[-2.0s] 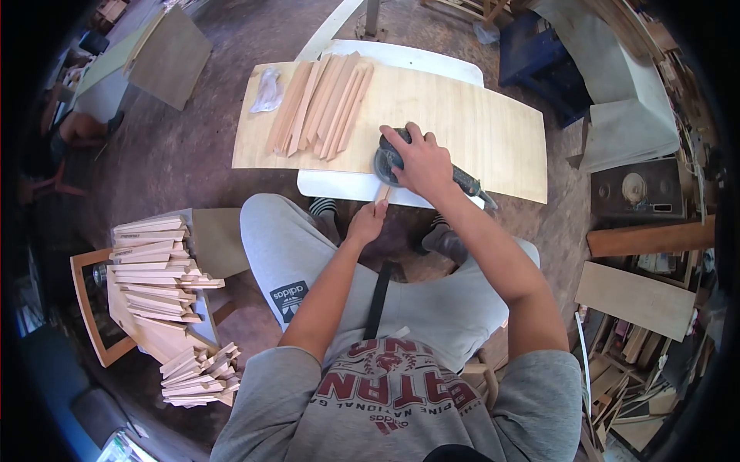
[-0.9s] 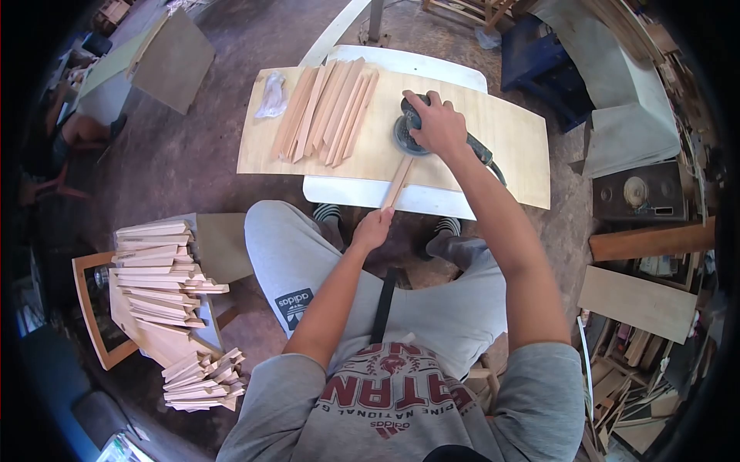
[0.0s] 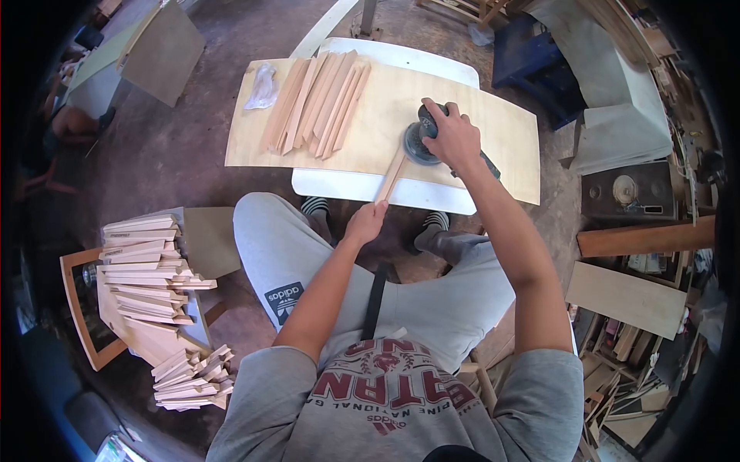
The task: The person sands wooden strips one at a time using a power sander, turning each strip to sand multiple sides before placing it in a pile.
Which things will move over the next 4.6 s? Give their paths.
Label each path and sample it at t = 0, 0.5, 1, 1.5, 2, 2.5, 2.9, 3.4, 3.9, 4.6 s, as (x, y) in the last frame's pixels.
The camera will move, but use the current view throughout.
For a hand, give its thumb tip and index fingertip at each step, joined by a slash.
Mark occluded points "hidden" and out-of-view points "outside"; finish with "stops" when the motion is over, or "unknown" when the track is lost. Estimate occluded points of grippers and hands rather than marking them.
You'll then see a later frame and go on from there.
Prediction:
dark green orbital sander: (430, 140) (429, 134) (411, 149) (408, 171) (480, 152) (487, 162) (462, 155) (405, 154) (405, 165) (396, 168)
light wooden strip: (394, 169) (397, 170) (394, 177) (396, 180) (378, 165) (395, 157) (388, 174) (386, 181) stops
left hand: (384, 201)/(380, 216) (386, 203)/(381, 215) (384, 204)/(379, 219) (385, 205)/(379, 221) (387, 198)/(377, 224) (380, 146)/(381, 137) (380, 202)/(379, 215) stops
right hand: (430, 141)/(425, 103) (429, 133)/(423, 95) (411, 155)/(399, 118) (408, 176)/(391, 138) (483, 151)/(490, 119) (487, 163)/(499, 130) (465, 159)/(473, 122) (408, 162)/(404, 118) (409, 177)/(403, 133) (400, 178)/(394, 135)

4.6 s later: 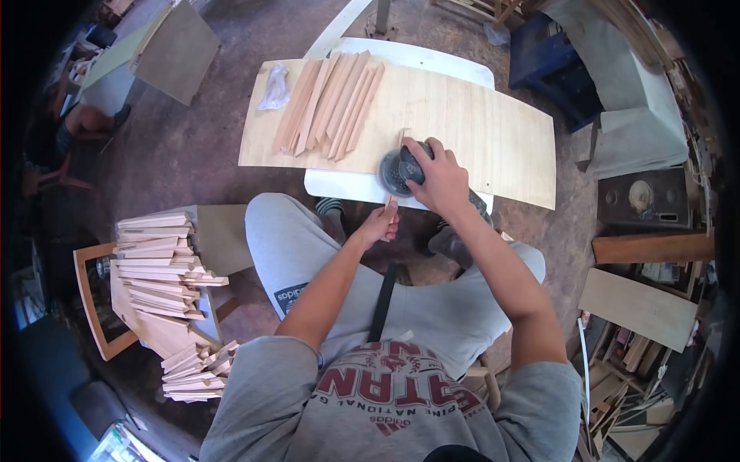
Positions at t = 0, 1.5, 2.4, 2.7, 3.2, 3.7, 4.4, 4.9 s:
dark green orbital sander: (407, 171) (462, 152) (462, 159) (464, 157) (465, 160) (416, 174) (430, 145) (430, 152)
light wooden strip: (395, 179) (139, 261) hidden hidden hidden hidden hidden hidden
light wooden strip: (367, 109) (367, 109) (361, 107) (345, 125) (399, 159) (411, 178) stops
left hand: (396, 200)/(395, 220) (170, 273)/(173, 272) (348, 136)/(335, 126) (359, 148)/(350, 136) (396, 206)/(397, 207) (399, 210)/(397, 214) (396, 209)/(390, 215) (395, 209)/(390, 214)
right hand: (412, 182)/(406, 138) (466, 144)/(473, 106) (467, 154)/(478, 116) (467, 153)/(479, 117) (471, 152)/(478, 116) (425, 180)/(412, 140) (432, 147)/(422, 107) (433, 156)/(418, 119)

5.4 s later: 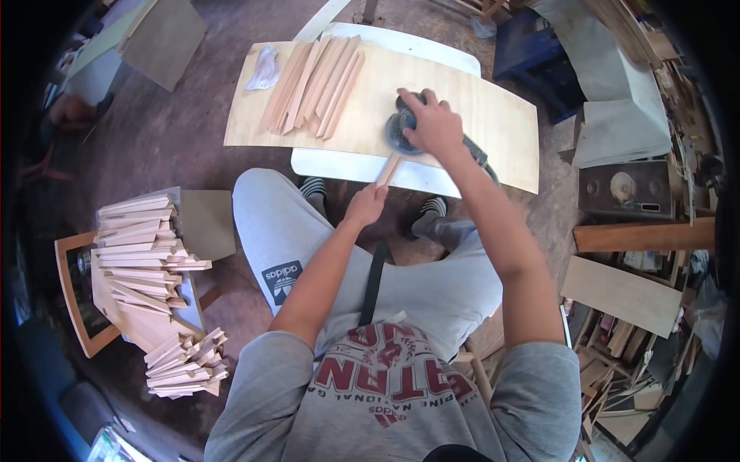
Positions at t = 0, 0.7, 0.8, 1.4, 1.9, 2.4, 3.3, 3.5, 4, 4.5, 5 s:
dark green orbital sander: (412, 129) (438, 111) (437, 111) (424, 159) (432, 111) (418, 108) (405, 128) (408, 128) (419, 138) (482, 139) (491, 144)
light wooden strip: (393, 161) (403, 157) (402, 158) (404, 154) (406, 153) (405, 155) (406, 158) (405, 160) (402, 166) (402, 143) (410, 131)
left hand: (384, 187)/(379, 193) (387, 189)/(379, 198) (387, 190)/(378, 198) (389, 189)/(382, 194) (393, 190)/(385, 195) (392, 190)/(385, 195) (391, 189)/(384, 195) (391, 189)/(384, 195) (390, 191)/(382, 197) (391, 154)/(383, 157) (389, 138)/(386, 130)
right hand: (411, 132)/(400, 93) (439, 106)/(433, 72) (437, 110)/(431, 76) (432, 171)/(428, 127) (438, 112)/(439, 72) (423, 108)/(419, 69) (413, 138)/(400, 97) (415, 135)/(405, 94) (420, 147)/(415, 108) (485, 138)/(499, 107) (493, 143)/(507, 114)

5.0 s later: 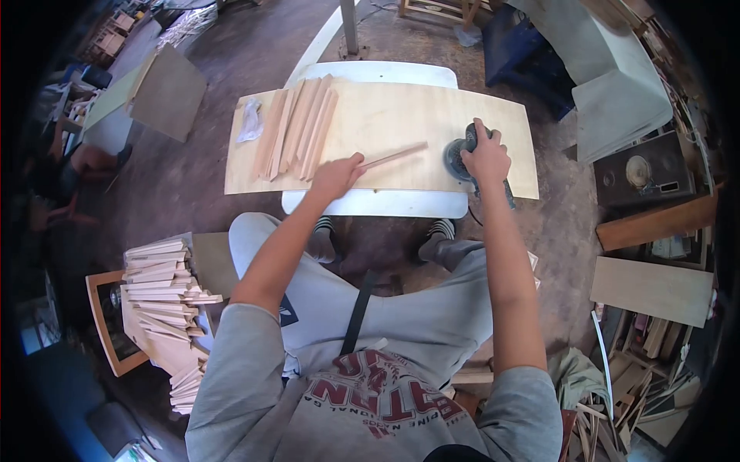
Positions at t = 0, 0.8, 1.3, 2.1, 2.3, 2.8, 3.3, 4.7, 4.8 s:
dark green orbital sander: (466, 156) (377, 153) (375, 142) (382, 155) (426, 148) (428, 156) (421, 161) (363, 174) (367, 164)
light wooden strip: (384, 159) (373, 184) (373, 183) (372, 185) (329, 161) (156, 312) hidden hidden hidden
light wooden strip: (323, 134) (323, 134) (323, 134) (323, 134) (323, 134) (323, 134) (320, 131) (368, 185) (368, 184)
left hand: (363, 170)/(361, 162) (369, 213)/(372, 231) (369, 213)/(370, 232) (364, 214)/(367, 231) (328, 200)/(337, 210) (166, 311)/(158, 320) (307, 163)/(302, 156) (356, 214)/(358, 224) (356, 214)/(357, 223)
right hand: (468, 155)/(477, 121) (381, 159)/(368, 118) (381, 146)/(370, 107) (386, 157)/(386, 117) (422, 141)/(431, 106) (432, 148)/(436, 111) (425, 157)/(432, 118) (368, 178)/(343, 143) (371, 169)/(349, 134)

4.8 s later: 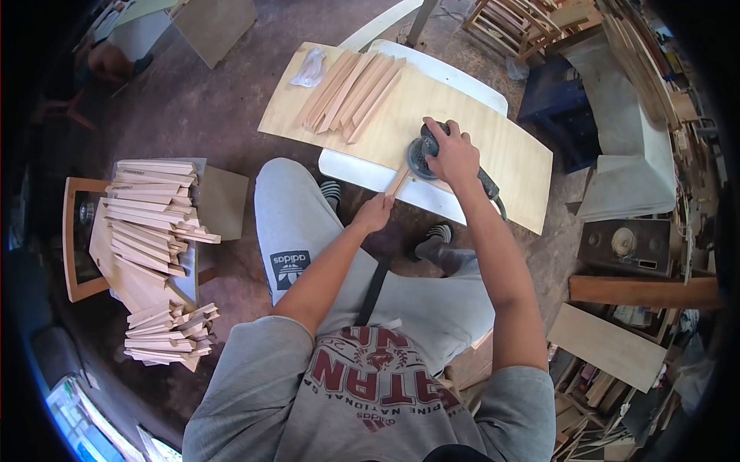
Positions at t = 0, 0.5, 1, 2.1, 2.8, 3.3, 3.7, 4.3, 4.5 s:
dark green orbital sander: (431, 155) (422, 157) (423, 156) (413, 167) (492, 178) (494, 180) (436, 175) (417, 157) (427, 150)
light wooden strip: (405, 171) (403, 174) (404, 174) (404, 171) (400, 156) (399, 151) (399, 182) stops
left hand: (391, 195)/(385, 203) (389, 196)/(383, 202) (389, 196)/(384, 200) (387, 197)/(381, 205) (402, 153)/(410, 142) (397, 164)/(397, 165) (398, 197)/(394, 214) stops
right hand: (432, 160)/(426, 121) (421, 164)/(410, 127) (426, 161)/(419, 123) (410, 172)/(400, 135) (495, 181)/(509, 151) (495, 182)/(511, 152) (437, 185)/(442, 146) (420, 167)/(421, 126) (428, 157)/(431, 117)

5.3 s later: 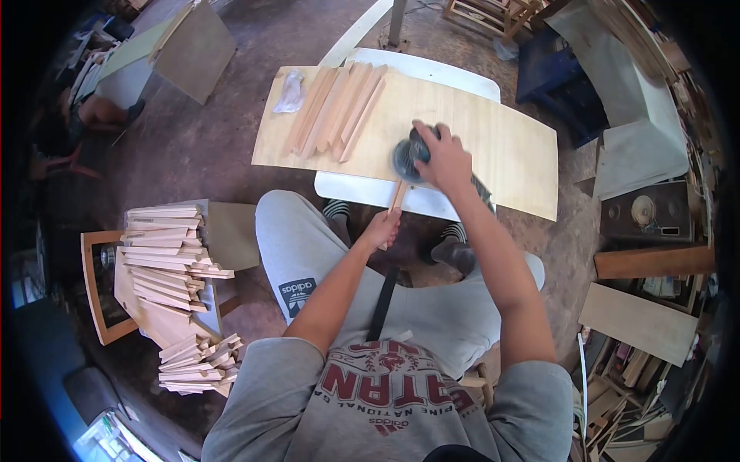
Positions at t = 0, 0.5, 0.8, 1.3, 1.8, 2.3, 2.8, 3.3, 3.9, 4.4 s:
dark green orbital sander: (417, 158) (456, 152) (464, 162) (467, 166) (476, 170) (444, 179) (439, 147) (434, 160) (418, 178) (435, 156)
light wooden strip: (402, 185) (340, 149) (155, 258) hidden hidden hidden hidden hidden hidden hidden
light wooden strip: (365, 120) (365, 120) (365, 120) (365, 120) (378, 138) (413, 177) (411, 184) (411, 184) (412, 179) (411, 185)
left hand: (400, 208)/(397, 224) (345, 182)/(354, 194) (178, 261)/(177, 261) (234, 164)/(229, 156) (372, 180)/(365, 173) (400, 210)/(392, 215) (400, 214)/(394, 220) (399, 213)/(390, 220) (398, 212)/(389, 217) (396, 215)/(389, 224)
right hand: (420, 164)/(416, 124) (453, 147)/(461, 114) (473, 154)/(480, 119) (472, 160)/(485, 124) (481, 169)/(492, 135) (449, 188)/(447, 144) (442, 149)/(435, 110) (435, 164)/(425, 127) (417, 188)/(402, 149) (433, 159)/(420, 124)

